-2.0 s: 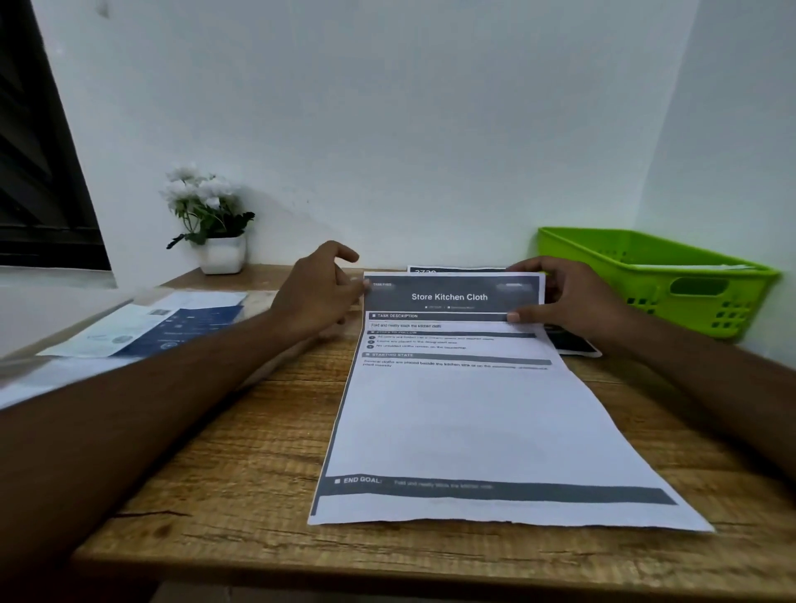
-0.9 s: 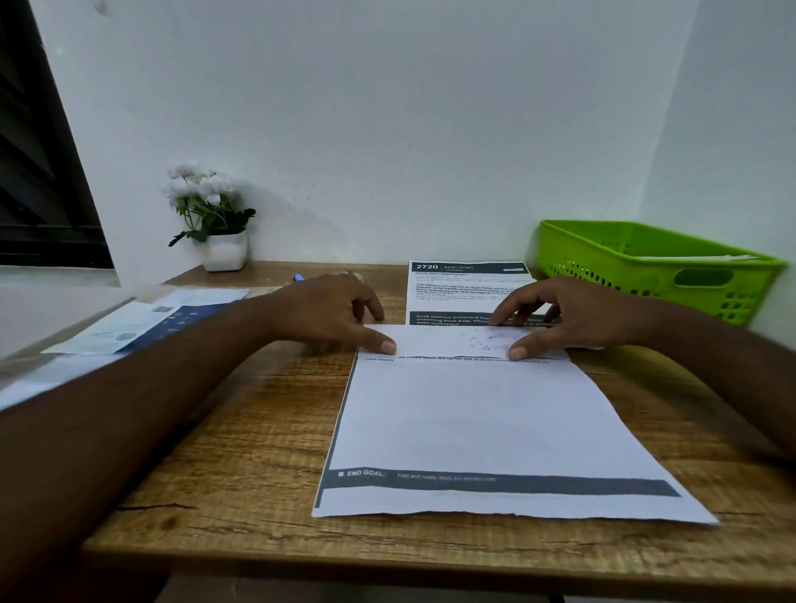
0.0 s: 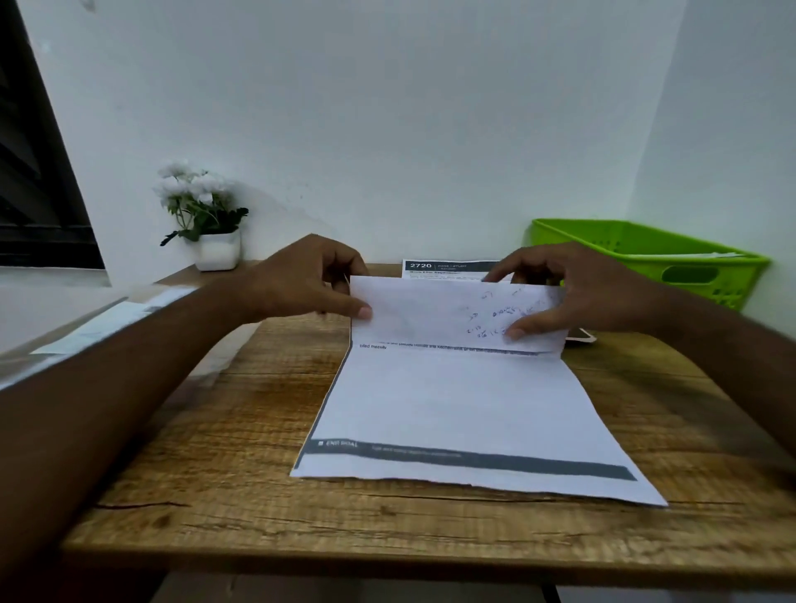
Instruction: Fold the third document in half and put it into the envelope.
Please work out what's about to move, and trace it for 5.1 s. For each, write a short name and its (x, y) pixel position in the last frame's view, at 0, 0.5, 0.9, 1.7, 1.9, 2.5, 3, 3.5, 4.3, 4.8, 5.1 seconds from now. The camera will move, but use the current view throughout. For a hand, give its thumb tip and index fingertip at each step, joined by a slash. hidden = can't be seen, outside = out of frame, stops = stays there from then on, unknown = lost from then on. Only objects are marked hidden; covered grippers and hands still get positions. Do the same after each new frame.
printed white document: (463, 385) (470, 395) (468, 402) (467, 396) (465, 394) (445, 361) (447, 371) (454, 409) (460, 406) stops
left hand: (370, 319)/(366, 300) (364, 369)/(372, 346) (386, 364)/(393, 339) (397, 378)/(392, 338) (399, 364)/(368, 337) (380, 336)/(355, 325) (352, 384)/(377, 372) (326, 404)/(398, 379) (387, 390)/(383, 376) (388, 378)/(395, 361) (377, 380)/(385, 360)
right hand: (506, 336)/(487, 282) (506, 328)/(501, 326) (513, 377)/(484, 348) (492, 383)/(455, 325) (491, 381)/(458, 324) (503, 350)/(498, 322) (516, 371)/(500, 354) (519, 411)/(480, 384) (509, 413)/(466, 371) (485, 374)/(476, 370) (492, 372)/(478, 366)

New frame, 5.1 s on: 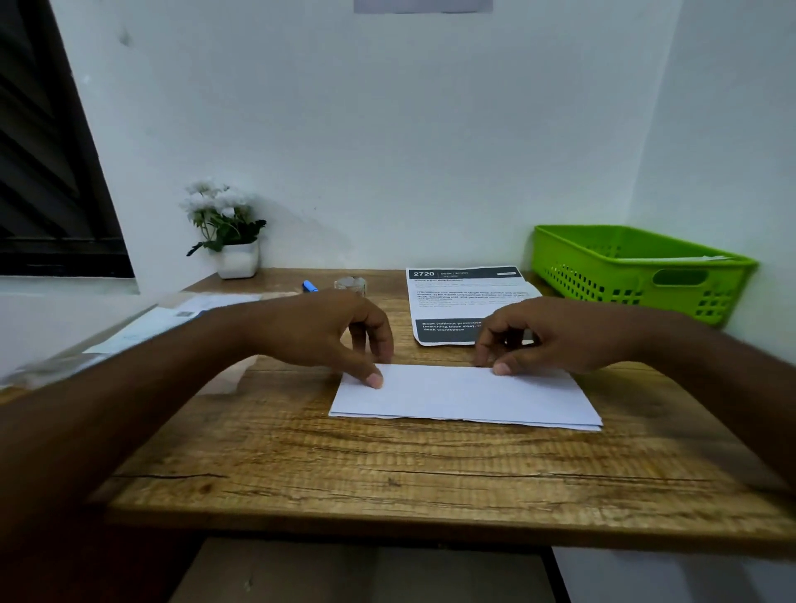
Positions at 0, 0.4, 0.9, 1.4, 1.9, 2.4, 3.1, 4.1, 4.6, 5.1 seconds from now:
long white envelope: (93, 384) (93, 384) (93, 384) (93, 384) (93, 384) (60, 407) (96, 348) (282, 283) (339, 305) (352, 284)
left hand: (385, 376)/(393, 358) (370, 419)/(390, 377) (368, 409)/(382, 362) (242, 364)/(256, 337) (55, 391)/(70, 368) outside/(49, 407) (62, 377)/(66, 357) (342, 184)/(354, 198) (419, 227)/(423, 231) (460, 356)/(437, 207)
right hand: (491, 369)/(477, 364) (526, 440)/(487, 380) (509, 405)/(486, 366) (328, 338)/(328, 330) (154, 410)/(131, 392) (112, 416)/(116, 422) (162, 309)/(162, 323) (432, 233)/(411, 239) (467, 291)/(445, 283) (486, 289)/(474, 285)

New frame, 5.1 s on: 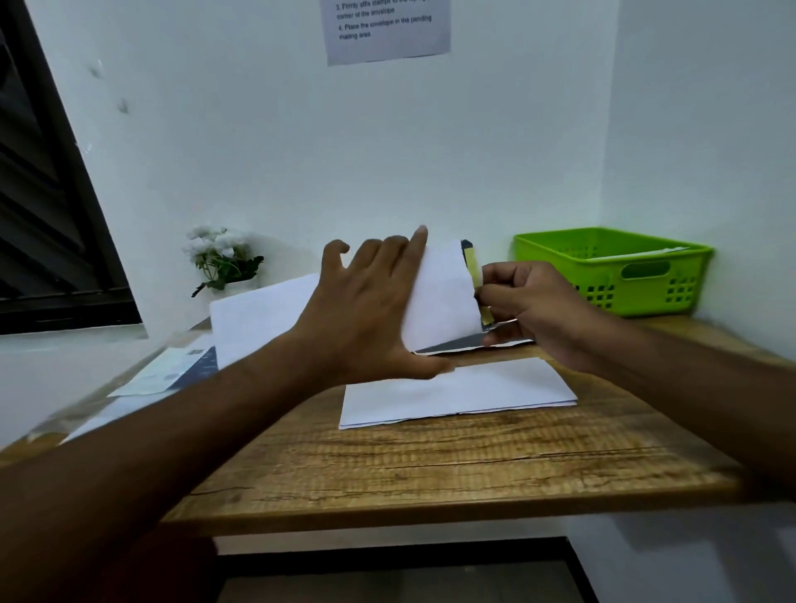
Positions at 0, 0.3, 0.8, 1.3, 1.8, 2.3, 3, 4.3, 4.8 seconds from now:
printed white document: (454, 392) (454, 392) (454, 392) (454, 392) (454, 392) (474, 387) (484, 313) (491, 306) (467, 288)
long white envelope: (348, 305) (352, 309) (346, 314) (353, 320) (331, 325) (285, 326) (268, 327) (302, 323) (303, 300)
left hand: (450, 358)/(416, 230) (423, 358)/(408, 245) (418, 358)/(405, 245) (382, 367)/(372, 259) (370, 365)/(363, 279) (306, 373)/(305, 281) (292, 375)/(289, 282) (342, 366)/(336, 271) (346, 340)/(335, 255)
right hand: (468, 297)/(456, 294) (459, 296)/(450, 296) (452, 303)/(452, 299) (443, 308)/(438, 300) (449, 330)/(442, 317) (476, 397)/(460, 371) (489, 298)/(481, 291) (485, 293)/(474, 269) (485, 214)/(488, 204)

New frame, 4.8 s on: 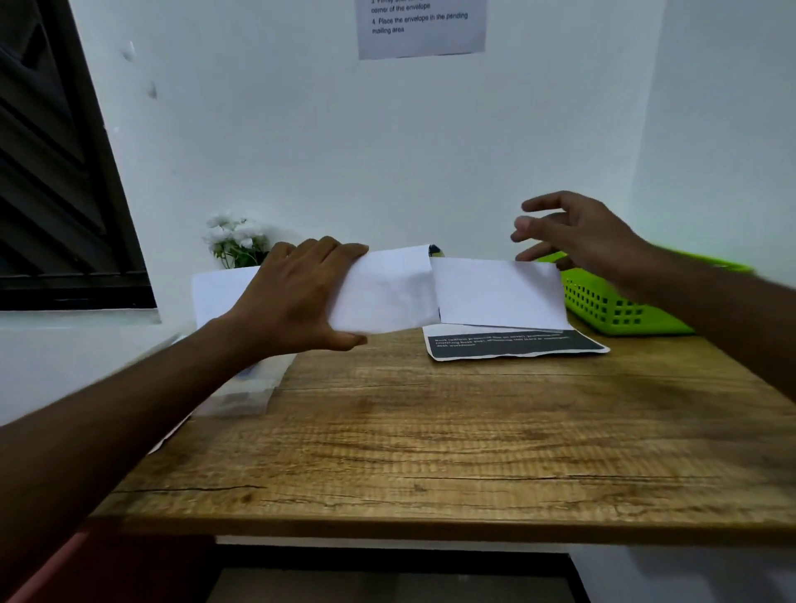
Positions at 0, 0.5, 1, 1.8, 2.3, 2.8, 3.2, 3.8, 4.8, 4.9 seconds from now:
printed white document: (488, 293) (475, 280) (466, 260) (454, 258) (449, 264) (450, 265) (448, 265) hidden hidden hidden
long white envelope: (323, 296) (328, 284) (345, 271) (335, 265) (330, 270) (335, 274) (342, 276) (360, 280) (362, 288) (362, 287)
left hand: (366, 341)/(359, 252) (364, 321)/(362, 245) (373, 304)/(375, 239) (362, 299)/(363, 236) (365, 306)/(356, 239) (365, 304)/(364, 241) (368, 308)/(370, 243) (386, 312)/(385, 246) (392, 321)/(410, 250) (394, 320)/(409, 250)
right hand: (517, 219)/(520, 209) (517, 265)/(509, 251) (489, 238)/(494, 238) (481, 265)/(483, 255) (485, 269)/(483, 263) (478, 268)/(476, 264) (465, 272)/(467, 264) (454, 279)/(453, 268) (452, 277)/(459, 261) (450, 282)/(459, 262)

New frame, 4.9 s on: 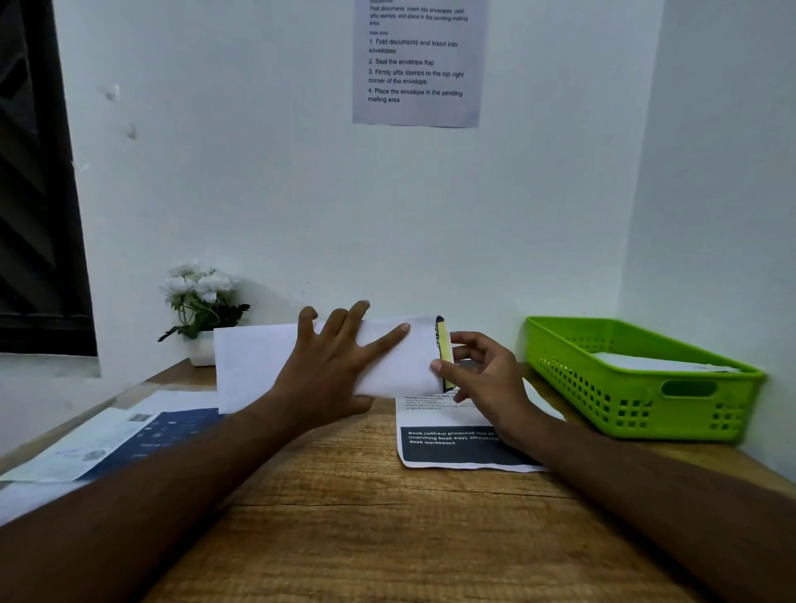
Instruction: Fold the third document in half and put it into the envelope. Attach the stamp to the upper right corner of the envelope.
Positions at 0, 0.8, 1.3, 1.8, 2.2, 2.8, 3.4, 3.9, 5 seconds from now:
long white envelope: (333, 362) (347, 361) (331, 347) (343, 289) (363, 302) (412, 300) (425, 314) (425, 330) (450, 499)
left hand: (367, 402)/(390, 322) (382, 398)/(408, 324) (379, 384)/(395, 309) (377, 329)/(388, 277) (425, 336)/(415, 285) (397, 306)/(400, 299) (326, 295)/(336, 284) (318, 323)/(322, 324) (290, 472)/(281, 469)
right hand: (434, 362)/(445, 339) (454, 329)/(449, 343) (445, 365)/(435, 330) (456, 329)/(464, 311) (430, 323)/(434, 305) (411, 348)/(407, 326) (506, 301)/(509, 272) (516, 316)/(507, 300) (551, 443)/(538, 453)

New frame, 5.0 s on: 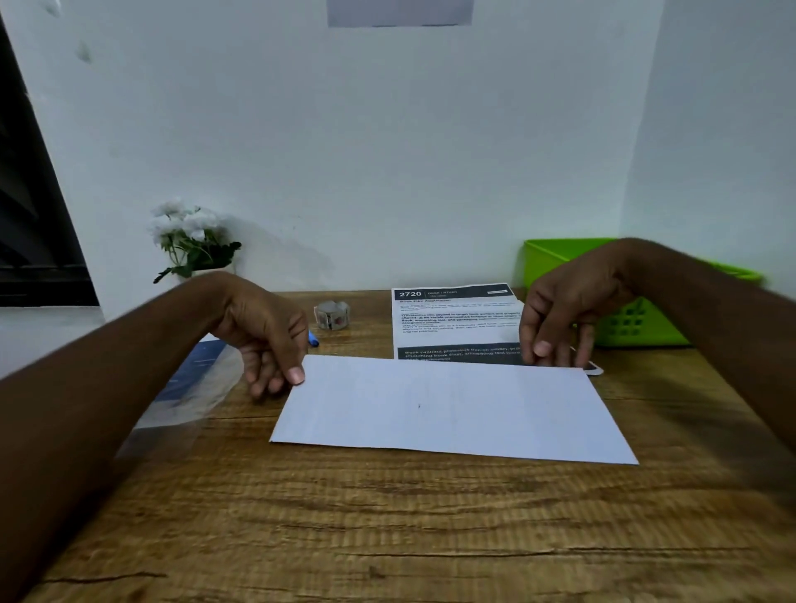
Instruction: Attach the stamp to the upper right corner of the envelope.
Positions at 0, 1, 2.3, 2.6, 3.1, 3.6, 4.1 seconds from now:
small roll of stamps: (332, 316) (332, 314) (403, 296) (402, 281) (401, 286) (387, 284) (340, 317)
left hand: (290, 388)/(282, 386) (324, 304)/(319, 301) (403, 318)/(398, 309) (397, 309)/(404, 290) (406, 310)/(405, 298) (391, 301)/(386, 302) (340, 304)/(342, 305)
right hand: (543, 353)/(530, 362) (452, 328)/(443, 332) (414, 310)/(407, 281) (409, 303)/(406, 260) (413, 282)/(414, 277) (416, 273)/(418, 275) (409, 287)/(412, 283)

